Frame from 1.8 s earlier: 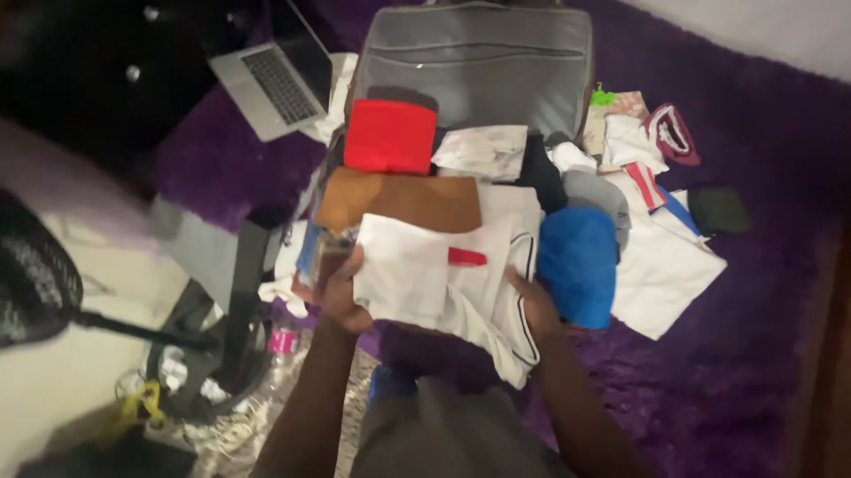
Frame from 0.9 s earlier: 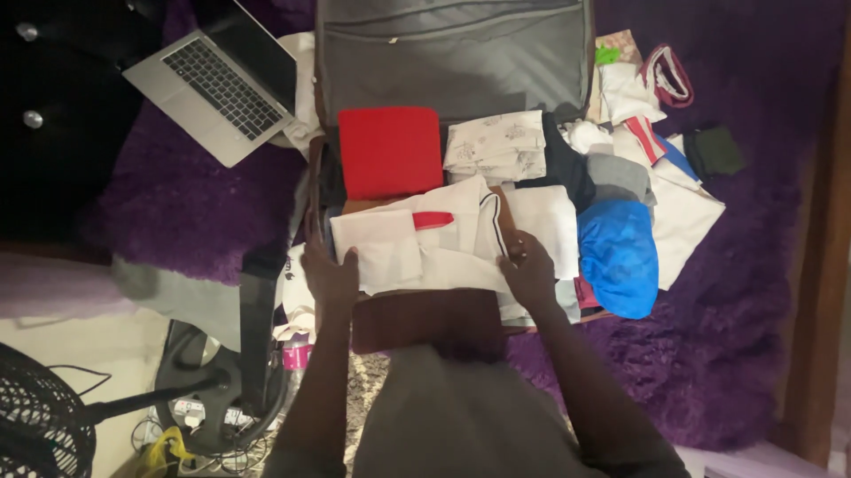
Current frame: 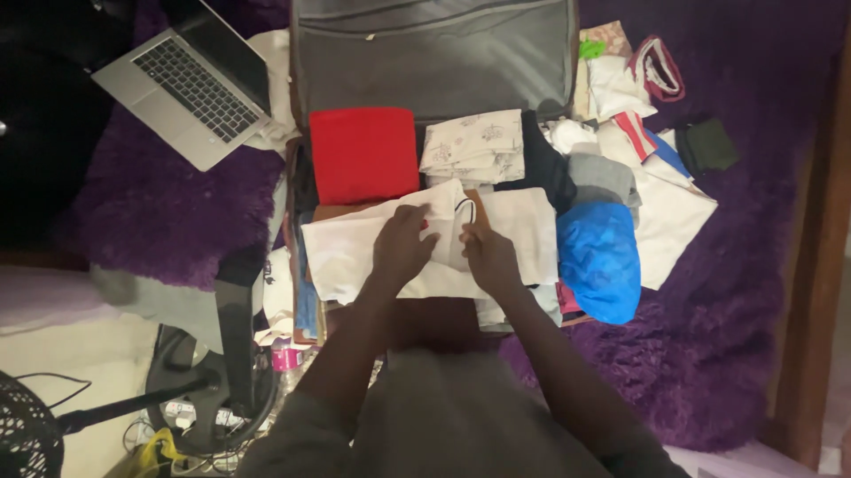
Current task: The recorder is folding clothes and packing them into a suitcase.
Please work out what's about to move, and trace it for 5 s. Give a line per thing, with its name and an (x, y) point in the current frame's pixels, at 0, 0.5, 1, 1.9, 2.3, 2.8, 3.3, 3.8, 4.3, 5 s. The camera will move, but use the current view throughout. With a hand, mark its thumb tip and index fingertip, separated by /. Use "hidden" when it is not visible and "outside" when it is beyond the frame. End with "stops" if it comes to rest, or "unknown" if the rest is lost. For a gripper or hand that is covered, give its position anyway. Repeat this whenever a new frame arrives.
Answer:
white shirt with red patch and black trim: (390, 247) (404, 252) (404, 260) (404, 255) (406, 255) (407, 252) (407, 251) (402, 242) (407, 237) (396, 237)
left hand: (432, 230)/(429, 205) (398, 236)/(394, 198) (389, 223)/(375, 209) (387, 237)/(373, 223) (387, 251)/(370, 233) (395, 265)/(389, 232) (390, 237)/(380, 206) (430, 263)/(432, 252) (425, 240)/(414, 237) (386, 283)/(345, 243)
right hand: (468, 236)/(464, 229) (463, 255)/(474, 259) (453, 232)/(453, 238) (472, 207)/(464, 209) (435, 245)/(446, 217) (436, 247)/(442, 233) (458, 235)/(469, 256) (482, 288)/(491, 273) (470, 230)/(478, 218) (472, 245)/(481, 242)

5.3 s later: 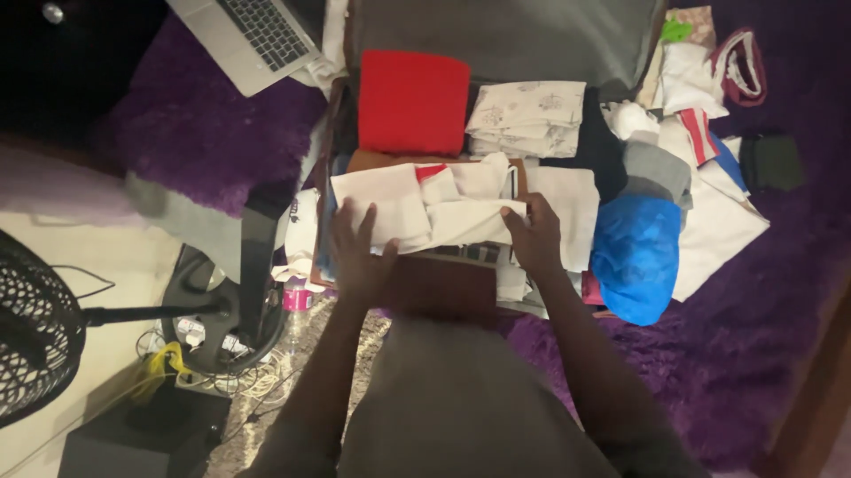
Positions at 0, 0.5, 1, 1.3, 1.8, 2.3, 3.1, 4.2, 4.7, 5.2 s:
white shirt with red patch and black trim: (425, 204) (421, 206) (421, 206) (425, 206) (431, 207) (437, 205) (474, 200) (515, 219) (534, 206) (681, 174)
left hand: (395, 242)/(370, 206) (366, 246)/(346, 206) (350, 249)/(342, 209) (339, 250)/(338, 214) (365, 219)/(331, 201) (396, 219)/(351, 185) (459, 202)/(442, 211) (503, 221)/(495, 207) (496, 182)/(528, 178) (586, 172)/(569, 138)
right hand: (504, 210)/(515, 204) (502, 193)/(508, 185) (497, 197)/(515, 193) (510, 198)/(523, 197) (516, 198)/(540, 199) (513, 222)/(537, 220) (509, 211)/(535, 191) (532, 232)/(536, 216) (537, 255)/(563, 213) (665, 212)/(716, 188)

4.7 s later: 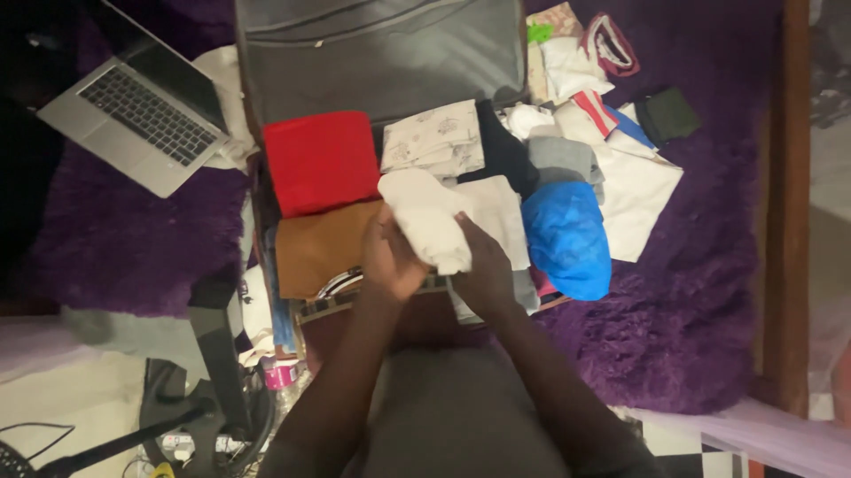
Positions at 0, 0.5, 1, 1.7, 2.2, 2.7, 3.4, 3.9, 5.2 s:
white shirt with red patch and black trim: (425, 220) (547, 151) (523, 123) (527, 123) (535, 100) (539, 130) (545, 121) stops
left hand: (387, 209)/(418, 195) (470, 172)/(449, 146) (480, 167)/(467, 127) (475, 172)/(460, 137) (474, 171)/(470, 147) (529, 162)/(520, 129) (529, 147)/(511, 126) (583, 241)/(589, 197) (693, 329)/(688, 293)
right hand: (453, 262)/(460, 216) (552, 185)/(585, 151) (484, 176)/(512, 141) (496, 166)/(524, 119) (580, 137)/(552, 89) (537, 191)/(538, 134) (548, 178)/(559, 146) (568, 233)/(576, 171) (832, 353)/(771, 312)

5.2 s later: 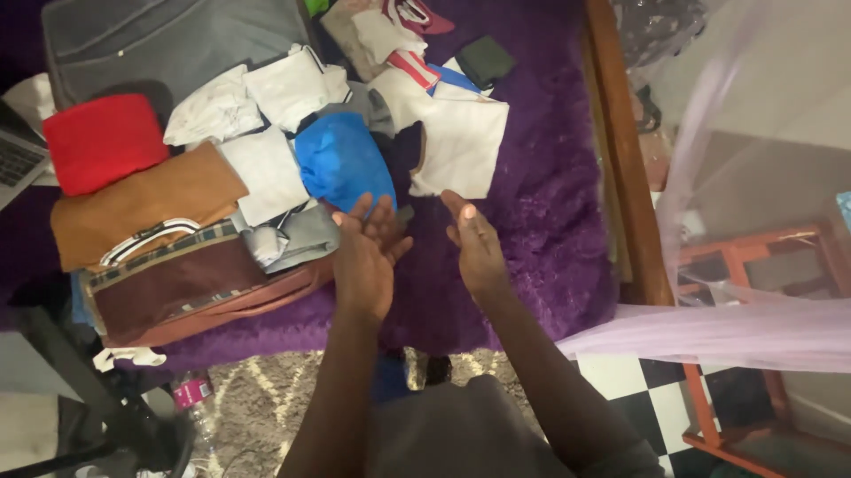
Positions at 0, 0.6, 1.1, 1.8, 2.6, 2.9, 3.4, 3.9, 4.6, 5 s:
dark green folded garment: (485, 61) (485, 61) (485, 61) (485, 61) (480, 61) (495, 69) outside (299, 81) (299, 159) (256, 276)
left hand: (337, 214)/(369, 194) (353, 168)/(372, 161) (323, 124)/(339, 124) (448, 73)/(449, 82) (454, 93)/(454, 104) (445, 89)/(444, 100) (449, 33)/outside (306, 107)/(300, 92) (283, 198)/(294, 172) (223, 371)/(245, 321)
right hand: (469, 208)/(449, 195) (426, 190)/(415, 189) (363, 132)/(361, 135) (445, 100)/(442, 103) (473, 88)/(483, 65) (499, 69)/(502, 81) (441, 22)/(435, 25) (347, 135)/(321, 79) (344, 209)/(299, 137) (277, 209)/(264, 230)

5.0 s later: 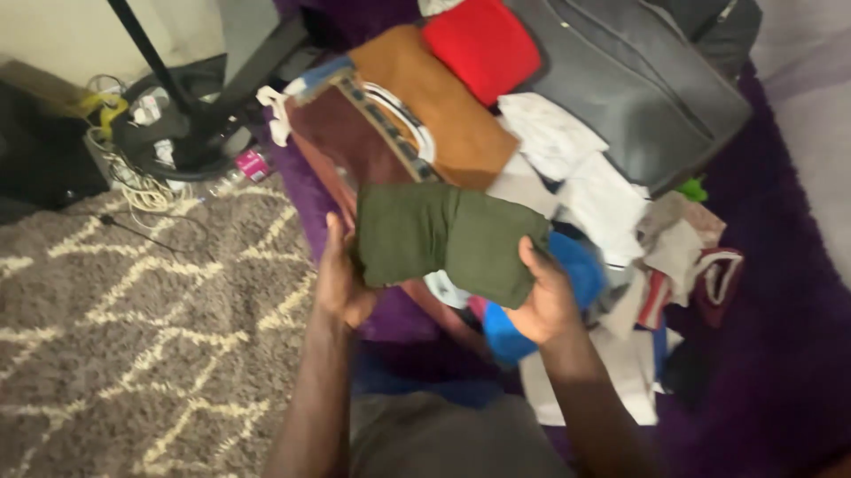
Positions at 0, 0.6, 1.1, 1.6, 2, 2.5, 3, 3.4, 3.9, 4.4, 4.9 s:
dark green folded garment: (449, 239) (256, 175) (292, 192) (319, 223) (309, 199) (341, 156) (374, 111) (384, 131) (388, 113) (384, 125) (391, 131)
left hand: (339, 219)/(392, 222) (197, 150)/(243, 147) (209, 131)/(258, 134) (278, 187)/(308, 191) (257, 145)/(294, 149) (307, 102)/(318, 96) (336, 38)/(345, 40) (349, 77)/(342, 69) (378, 103)/(398, 61) (373, 112)/(387, 73) (339, 101)/(390, 46)
right hand: (528, 241)/(497, 224) (301, 190)/(286, 183) (308, 239)/(337, 222) (330, 265)/(355, 251) (325, 242)/(346, 229) (355, 169)/(375, 168) (398, 127)/(414, 133) (407, 145)/(419, 153) (373, 111)/(420, 96) (379, 116)/(425, 105) (386, 140)/(457, 96)

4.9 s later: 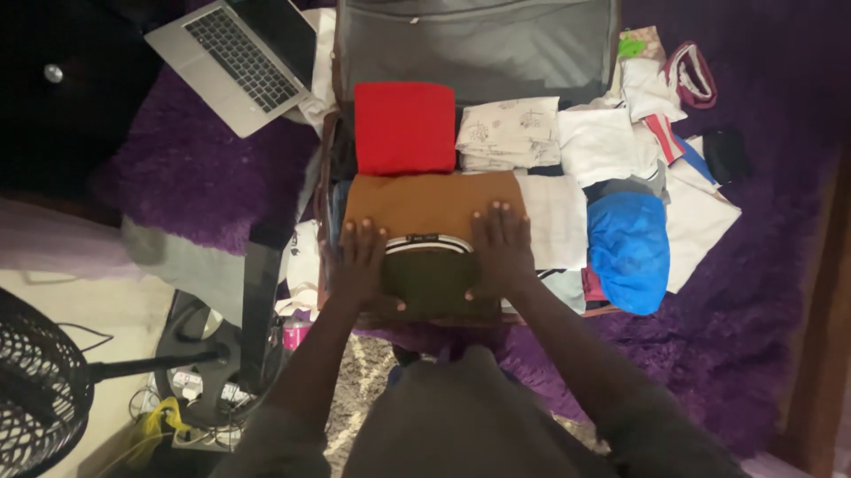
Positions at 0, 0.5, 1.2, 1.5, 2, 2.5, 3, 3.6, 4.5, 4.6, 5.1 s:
left hand: (402, 309)/(381, 230) (404, 302)/(381, 225) (541, 357)/(512, 286) (577, 387)/(555, 326) (693, 467)/(668, 406) (734, 431)/(704, 370) (778, 384)/(744, 327) (813, 321)/(791, 266) (799, 185)/(781, 171) (765, 176)/(750, 164) (726, 177)/(716, 166)
right hand: (470, 297)/(479, 214) (463, 295)/(479, 219) (552, 362)/(600, 334) (601, 402)/(650, 373) outside/(734, 459) (758, 460)/(769, 433) (793, 404)/(812, 386) (790, 317)/(801, 294) (677, 223)/(668, 226) (665, 216)/(652, 219) (642, 172)/(622, 185)

